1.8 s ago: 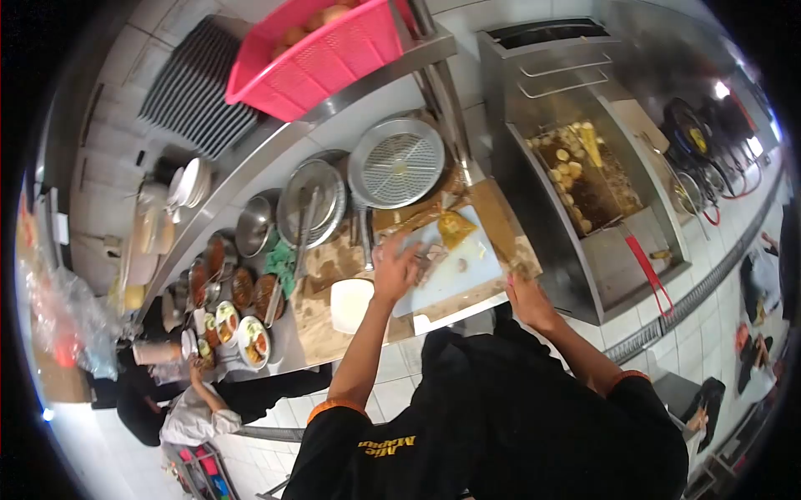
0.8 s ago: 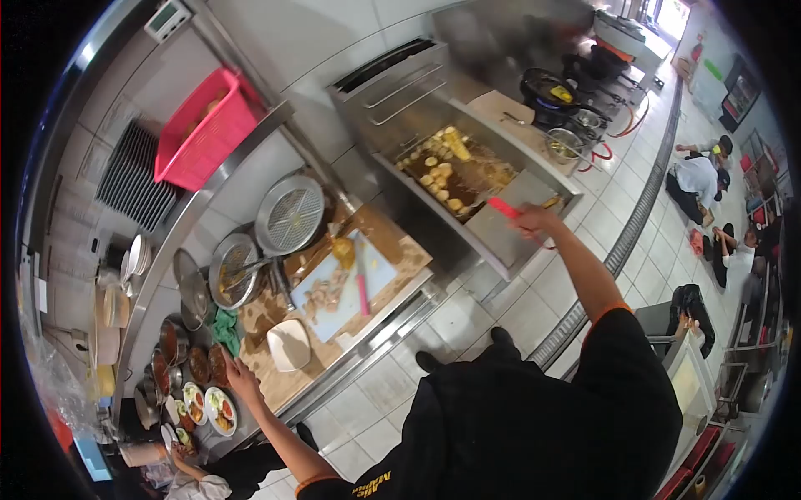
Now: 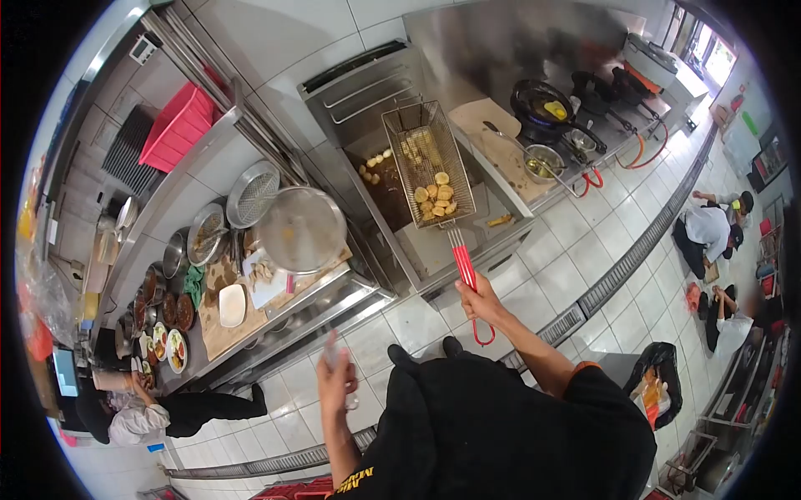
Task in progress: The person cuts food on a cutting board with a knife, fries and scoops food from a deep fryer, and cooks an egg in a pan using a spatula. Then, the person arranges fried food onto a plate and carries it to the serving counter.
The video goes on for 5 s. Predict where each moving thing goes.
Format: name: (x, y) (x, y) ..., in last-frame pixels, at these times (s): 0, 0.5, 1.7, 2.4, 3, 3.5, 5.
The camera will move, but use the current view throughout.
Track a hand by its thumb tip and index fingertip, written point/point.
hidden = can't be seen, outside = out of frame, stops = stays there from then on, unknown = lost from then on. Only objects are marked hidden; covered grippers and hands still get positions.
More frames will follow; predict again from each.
red-handled fryer basket: (428, 165) (393, 153) (414, 76) (430, 119) stops
round mesh skimmer: (302, 230) (422, 229) (379, 205) (236, 199) (223, 196) (227, 193) (261, 168)
golden fried round slices: (436, 199) (435, 163) (388, 195) (254, 192) (243, 192) (251, 188) (251, 206)
left hand: (347, 350)/(337, 331) (433, 340)/(418, 313) (410, 340)/(391, 303) (278, 273)/(269, 259) (254, 248)/(251, 243) (251, 242)/(257, 238) (222, 279)/(217, 278)
right hand: (458, 283)/(462, 284) (474, 287)/(477, 275) (472, 196)/(476, 200) (504, 145)/(475, 152) (373, 211)/(351, 207) (279, 275)/(287, 268) (308, 252)/(312, 246)

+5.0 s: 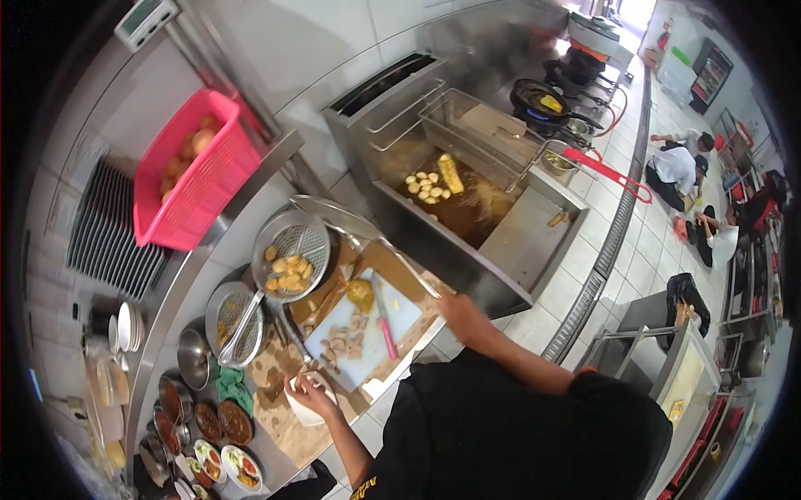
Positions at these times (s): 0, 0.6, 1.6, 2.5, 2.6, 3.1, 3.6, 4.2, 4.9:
round mesh skimmer: (335, 217) (472, 202) (470, 179) (459, 180) (465, 187) (481, 197) (459, 187) (450, 171) (465, 191)
batch of small fried balls: (427, 186) (427, 186) (427, 186) (433, 183) (440, 187) (463, 197) (444, 183) (439, 166) (448, 187)
left hand: (300, 375)/(288, 376) (323, 390)/(305, 395) (329, 412)/(308, 419) (327, 405)/(307, 411) (329, 412)/(312, 421) (332, 397)/(311, 403) (332, 391)/(311, 396) (330, 405)/(312, 411) (332, 392)/(310, 397)
right hand: (442, 305)/(440, 297) (494, 253)/(495, 258) (490, 233)/(491, 238) (470, 222)/(471, 228) (479, 230)/(479, 237) (511, 253)/(511, 263) (484, 231)/(483, 237) (470, 203)/(470, 208) (517, 274)/(508, 267)

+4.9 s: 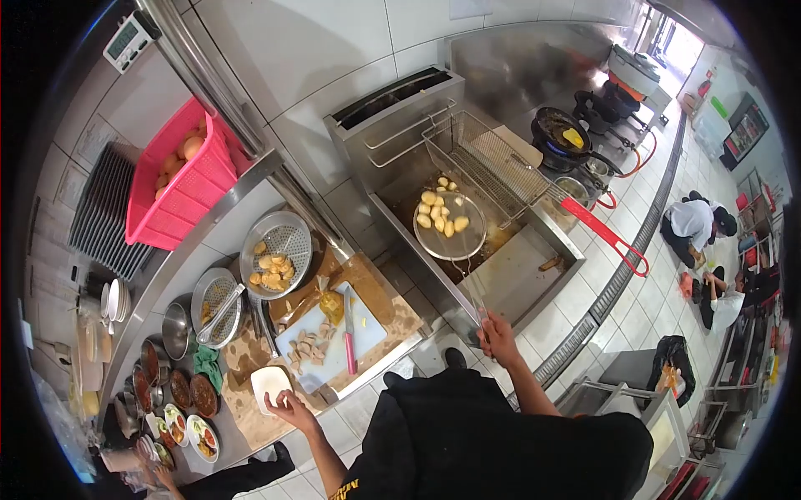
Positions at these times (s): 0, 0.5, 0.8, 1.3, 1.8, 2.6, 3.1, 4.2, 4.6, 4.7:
round mesh skimmer: (451, 225) (463, 263) (312, 316) (194, 287) (195, 285) (452, 212) (432, 218) (446, 202) (443, 197) (441, 197)
batch of small fried balls: (439, 215) (464, 258) (307, 311) (200, 270) (214, 309) stops
batch of small fried balls: hidden hidden hidden (414, 207) (414, 207) (414, 207) (414, 207) (453, 200) (439, 190) (431, 190)
left hand: (287, 392)/(267, 391) (297, 406)/(274, 405) (267, 421)/(245, 423) (244, 453)/(228, 456) (250, 441)/(232, 444) (285, 410)/(260, 419) (277, 417)/(254, 427) (285, 427)/(267, 428) (299, 415)/(281, 412) (310, 410)/(294, 403)
right hand: (485, 320)/(480, 310) (513, 366)/(507, 355) (413, 410)/(405, 398) (258, 343)/(256, 333) (271, 348)/(262, 335) (483, 280)/(480, 284) (453, 267)/(452, 273) (464, 239)/(463, 243) (450, 235)/(448, 239) (452, 235)/(451, 237)

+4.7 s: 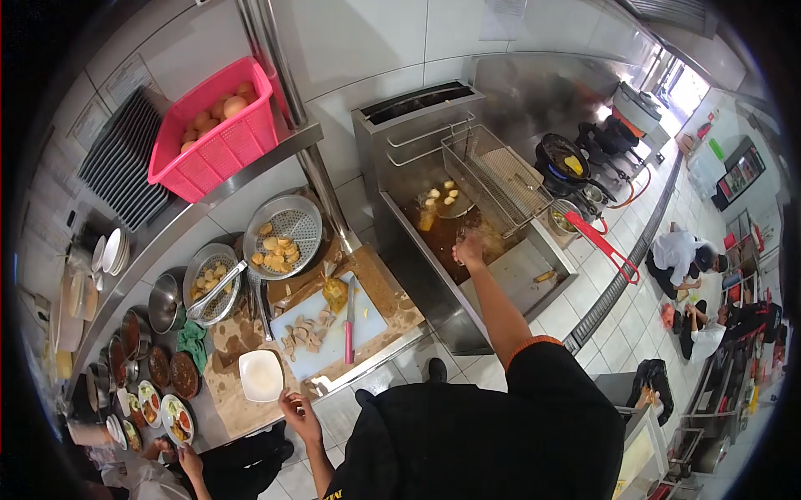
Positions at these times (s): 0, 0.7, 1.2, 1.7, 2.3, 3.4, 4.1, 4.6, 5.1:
round mesh skimmer: (452, 201) (431, 214) (476, 251) (488, 281) (471, 284) (208, 272) (205, 274) (291, 214) (281, 220)
batch of small fried balls: (442, 195) (420, 206) (469, 242) (477, 275) (461, 279) (198, 299) hidden hidden hidden
left hand: (303, 396)/(287, 387) (307, 384)/(288, 372) (309, 383)/(282, 373) (316, 380)/(292, 367) (316, 386)/(290, 374) (290, 417)/(261, 414) (295, 404)/(265, 397) (295, 387)/(272, 376) (315, 342)/(282, 336)
right hand: (459, 238)/(457, 240) (456, 269)/(454, 276) (491, 343)/(485, 336) (500, 378)/(495, 377) (490, 382)/(487, 374) (277, 340)/(269, 327) (286, 336)/(279, 323) (335, 293)/(335, 278) (339, 349)/(333, 337)

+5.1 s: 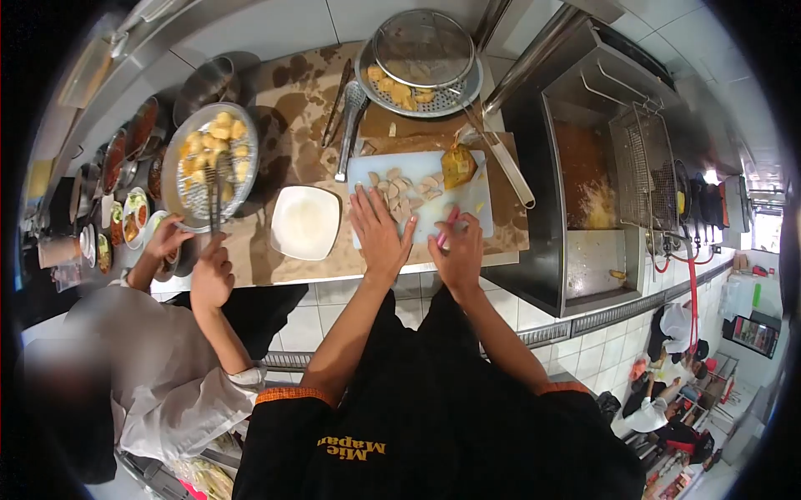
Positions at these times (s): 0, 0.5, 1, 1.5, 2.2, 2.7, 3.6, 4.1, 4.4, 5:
pink-handled knife: (456, 212) (493, 191) stops
sliced meatball pieces: (403, 194) (395, 192) (397, 192) (398, 192) (392, 177) (673, 187) hidden hidden hidden hidden
left hand: (412, 216)/(370, 189) (394, 207)/(368, 178) (411, 207)/(384, 163) (410, 196)/(389, 160) (407, 168)/(394, 151) (703, 216)/(710, 202) (385, 211)/(392, 190) (377, 199)/(384, 190) (362, 207)/(361, 209) (384, 204)/(372, 207)
right hand: (439, 239)/(443, 222) (405, 214)/(424, 178) (391, 199)/(406, 159) (391, 203)/(404, 163) (381, 177)/(377, 162) (659, 187)/(662, 177) (399, 193)/(402, 187) (419, 184)/(434, 184) (420, 183)/(427, 185) (404, 216)/(416, 206)

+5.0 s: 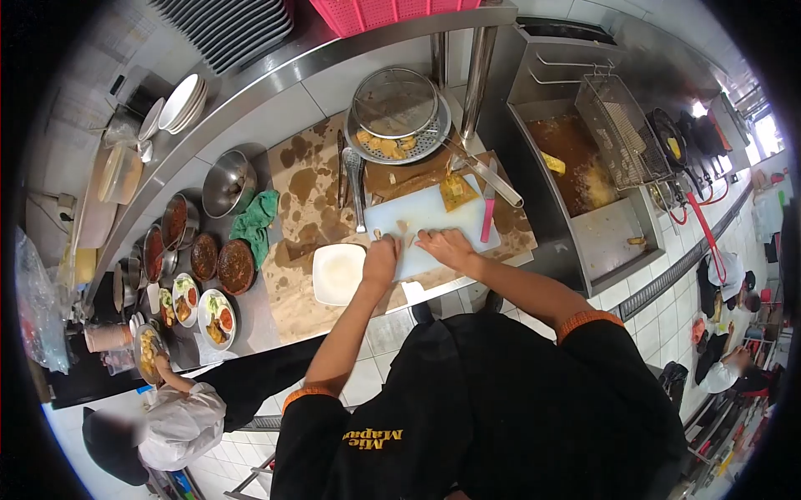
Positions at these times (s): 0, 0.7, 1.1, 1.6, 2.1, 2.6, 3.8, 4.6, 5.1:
red-handled fryer basket: (622, 131) (622, 131) (622, 131) (622, 131) (622, 131) (632, 139) (573, 160) stops
yellow plastic food packet: (457, 191) (457, 191) (457, 191) (457, 191) (457, 191) (457, 191) (444, 255) (638, 334) (674, 395)
sliced meatball pieces: hidden hidden hidden hidden hidden (659, 156) (591, 187) hidden hidden
left hand: (399, 240)/(391, 246) (408, 238)/(407, 243) (363, 211)/(374, 221) (367, 240)/(373, 247) (648, 144)/(633, 151) (681, 213)/(682, 199) (448, 264)/(457, 261) (676, 370)/(674, 377) (704, 405)/(698, 410)
right hand: (419, 246)/(427, 235) (430, 236)/(431, 233) (440, 219)/(437, 218) (397, 232)/(401, 230) (654, 142)/(650, 142) (704, 226)/(713, 220) (456, 284)/(459, 273) (667, 387)/(671, 384) (697, 412)/(694, 415)

